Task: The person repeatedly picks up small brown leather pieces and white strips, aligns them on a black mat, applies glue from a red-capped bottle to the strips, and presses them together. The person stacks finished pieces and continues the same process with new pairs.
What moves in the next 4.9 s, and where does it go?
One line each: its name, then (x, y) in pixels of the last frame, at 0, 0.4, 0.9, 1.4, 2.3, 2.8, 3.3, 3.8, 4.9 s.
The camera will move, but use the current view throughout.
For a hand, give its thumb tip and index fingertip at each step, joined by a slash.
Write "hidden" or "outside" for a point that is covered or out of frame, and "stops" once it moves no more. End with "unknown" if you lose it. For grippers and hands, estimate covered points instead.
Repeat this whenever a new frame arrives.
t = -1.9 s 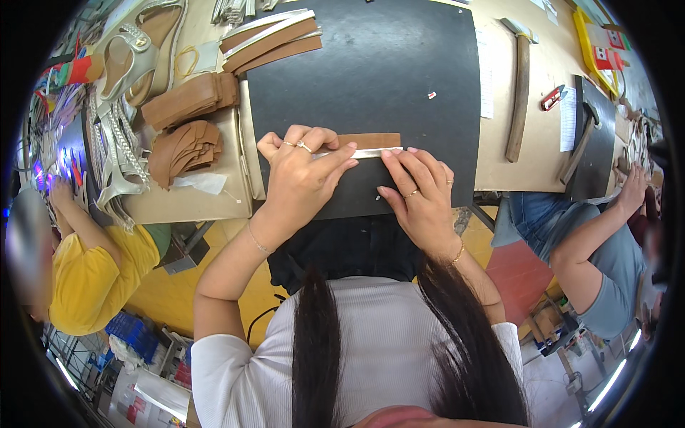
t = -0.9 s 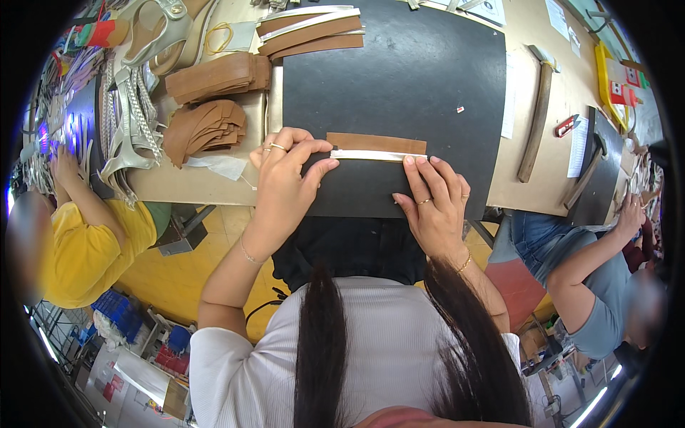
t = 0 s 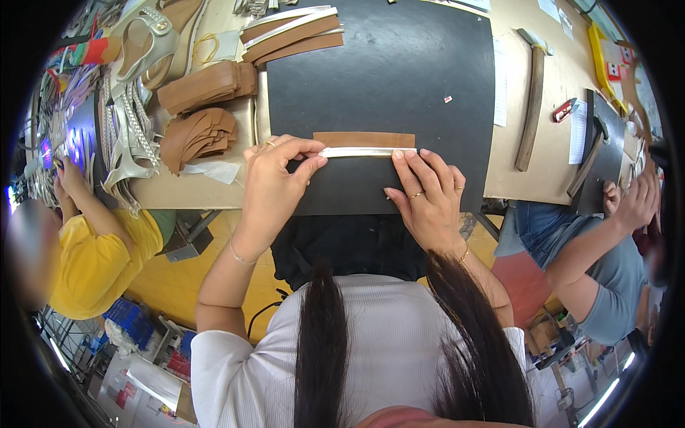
brown leather piece: (364, 139) (364, 139) (365, 139) (366, 140) (366, 138) (366, 138) (366, 138) (361, 134) (510, 86)
white strip: (366, 152) (366, 152) (367, 151) (369, 152) (368, 152) (368, 152) (368, 152) (360, 143) (518, 91)
brown leather piece with white strip: (276, 21) (276, 21) (276, 21) (276, 21) (276, 21) (280, 26) outside (364, 156) (525, 93)
left hand: (322, 160)/(319, 152) (323, 160)/(319, 152) (323, 157)/(319, 148) (319, 160)/(318, 148) (341, 183)/(354, 150) (355, 179)/(365, 150) (359, 181)/(352, 154) (346, 193)/(346, 192) outside
right hand: (389, 189)/(398, 154) (389, 189)/(398, 155) (391, 190)/(397, 154) (332, 210)/(327, 158) (423, 175)/(424, 148) (296, 19)/(302, 9) (287, 2)/outside (383, 149)/(389, 131) (514, 100)/(537, 95)

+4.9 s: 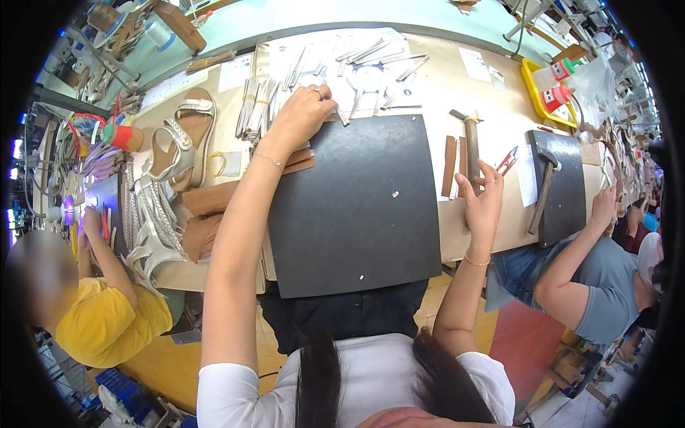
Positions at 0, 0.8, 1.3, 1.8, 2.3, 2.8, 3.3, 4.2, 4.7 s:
white strip: (339, 112) (322, 186) (311, 234) (325, 252) (299, 259) (294, 285) (305, 293) (313, 293) (268, 282)
brown leather piece: hidden hidden hidden hidden hidden hidden hidden (210, 231) (317, 253)
left hand: (326, 110)/(332, 110) (313, 176)/(312, 171) (296, 236)/(291, 221) (311, 270)/(314, 254) (290, 272)/(285, 263) (304, 297)/(300, 294) (297, 299)/(296, 290) (308, 299)/(307, 292) (268, 290)/(263, 281)
right hand: (456, 174)/(478, 161) (400, 199)/(405, 179) (343, 258)/(354, 249) (334, 254)/(341, 245) (307, 260)/(314, 250) (212, 237)/(206, 229) (207, 238)/(206, 230) (213, 235)/(216, 225) (308, 243)/(317, 234)

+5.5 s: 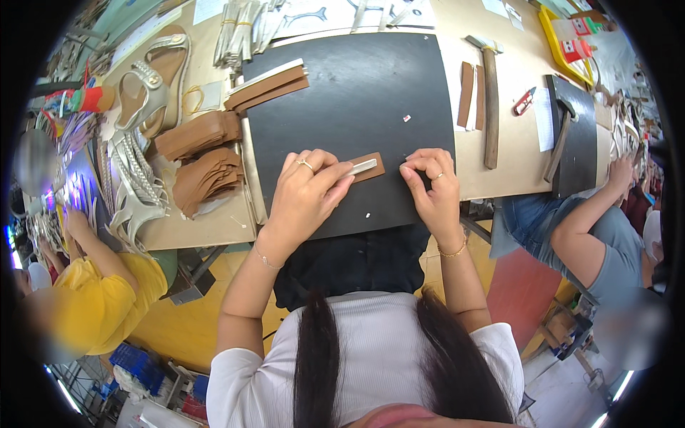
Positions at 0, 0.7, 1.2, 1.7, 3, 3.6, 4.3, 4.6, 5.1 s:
brown leather piece: (359, 174) (360, 174) (361, 173) (362, 175) (343, 186) (344, 181) (343, 181) (341, 182) (347, 178)
left hand: (346, 179)/(348, 167) (351, 173)/(351, 163) (351, 173)/(353, 161) (352, 174)/(356, 161) (310, 199)/(307, 189) (310, 196)/(312, 182) stops
right hand: (402, 169)/(408, 168) (393, 176)/(400, 175) (391, 179)/(399, 174) (375, 199)/(372, 170) (376, 203)/(370, 171) (374, 200)/(370, 169) (365, 206)/(361, 171) (353, 216)/(345, 173) (336, 231)/(329, 178)

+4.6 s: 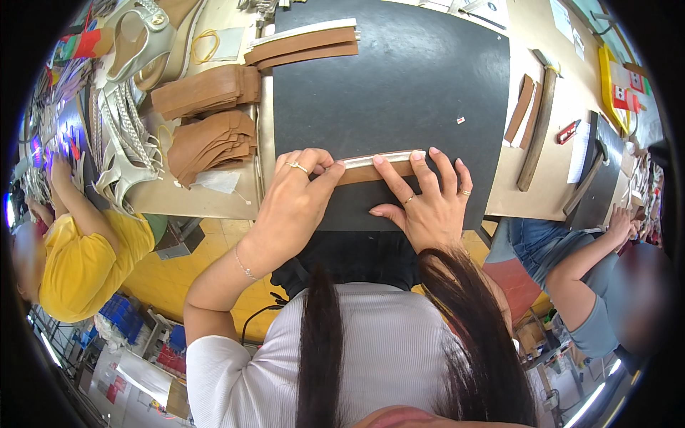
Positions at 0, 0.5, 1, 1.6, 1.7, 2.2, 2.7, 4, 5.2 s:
white strip: (372, 160) (382, 158) (379, 159) (376, 158) (376, 157) (382, 158) (318, 58) stops
brown leather piece: (371, 173) (380, 171) (372, 172) (376, 171) (376, 170) (383, 168) (318, 71) stops
white strip: hidden hidden hidden hidden hidden hidden hidden (428, 26) (444, 85)
white strip: hidden hidden hidden hidden hidden hidden hidden (424, 8) (446, 56)
left hand: (327, 183)/(342, 164) (328, 182)/(342, 165) (325, 199)/(334, 172) (320, 192)/(331, 169) (329, 188)/(333, 163) (370, 163)/(368, 153) (295, 58)/(297, 30) (224, 121)/(213, 90) (259, 104)/(248, 74)
right hand: (373, 207)/(375, 161) (350, 220)/(356, 163) (346, 224)/(346, 167) (410, 203)/(439, 147) (427, 191)/(467, 141) (437, 172)/(452, 142) (425, 81)/(424, 56) (495, 19)/(475, 19) (495, 86)/(484, 76)

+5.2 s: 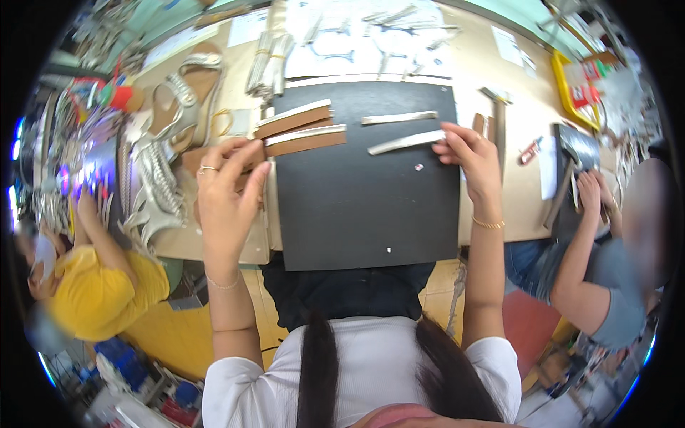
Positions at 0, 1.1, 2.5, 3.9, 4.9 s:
brown leather piece with white strip: (293, 118) (298, 122) (301, 101) stops
brown leather piece with white strip: (300, 128) hidden (302, 124) (307, 109) (307, 109)
white strip: (305, 134) (305, 134) (305, 134) (321, 130) (304, 115)
brown leather piece: (306, 143) (306, 143) (306, 143) (320, 140) (306, 125)
white strip: (408, 141) (394, 165) (393, 164) (391, 165) (377, 168)
left hand: (265, 169)/(257, 147) (276, 117)/(272, 113) (264, 138)/(257, 135) (314, 132)/(307, 128) (226, 153)/(225, 144)
right hand: (449, 131)/(441, 126) (432, 154)/(429, 146) (434, 155)/(430, 146) (429, 156)/(426, 147) (407, 180)/(406, 172)

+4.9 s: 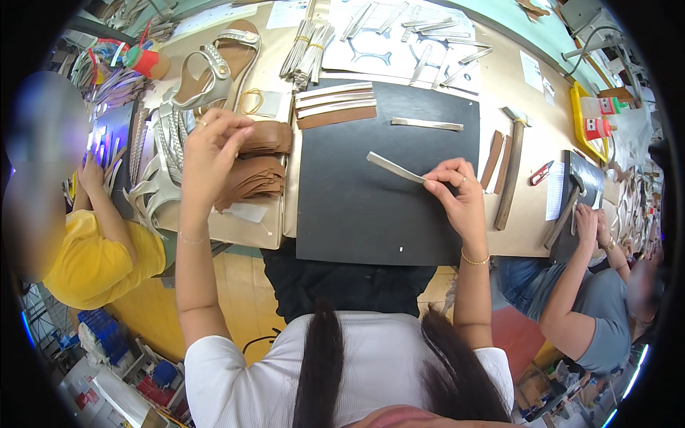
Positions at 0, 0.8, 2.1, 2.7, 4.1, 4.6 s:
white strip: (398, 169) (277, 203) (206, 204) (319, 196) (376, 199) (378, 200)
brown leather piece: hidden hidden (222, 180) (354, 204) (378, 209) (377, 210)
left hand: (254, 131)/(254, 122) (272, 201)/(274, 183) (195, 197)/(198, 181) (306, 207)/(312, 183) (365, 207)/(378, 191) (366, 208)/(377, 193)
right hand: (425, 184)/(426, 176) (318, 217)/(312, 199) (236, 197)/(236, 186) (356, 199)/(361, 182) (417, 214)/(424, 207) (390, 235)/(393, 218)

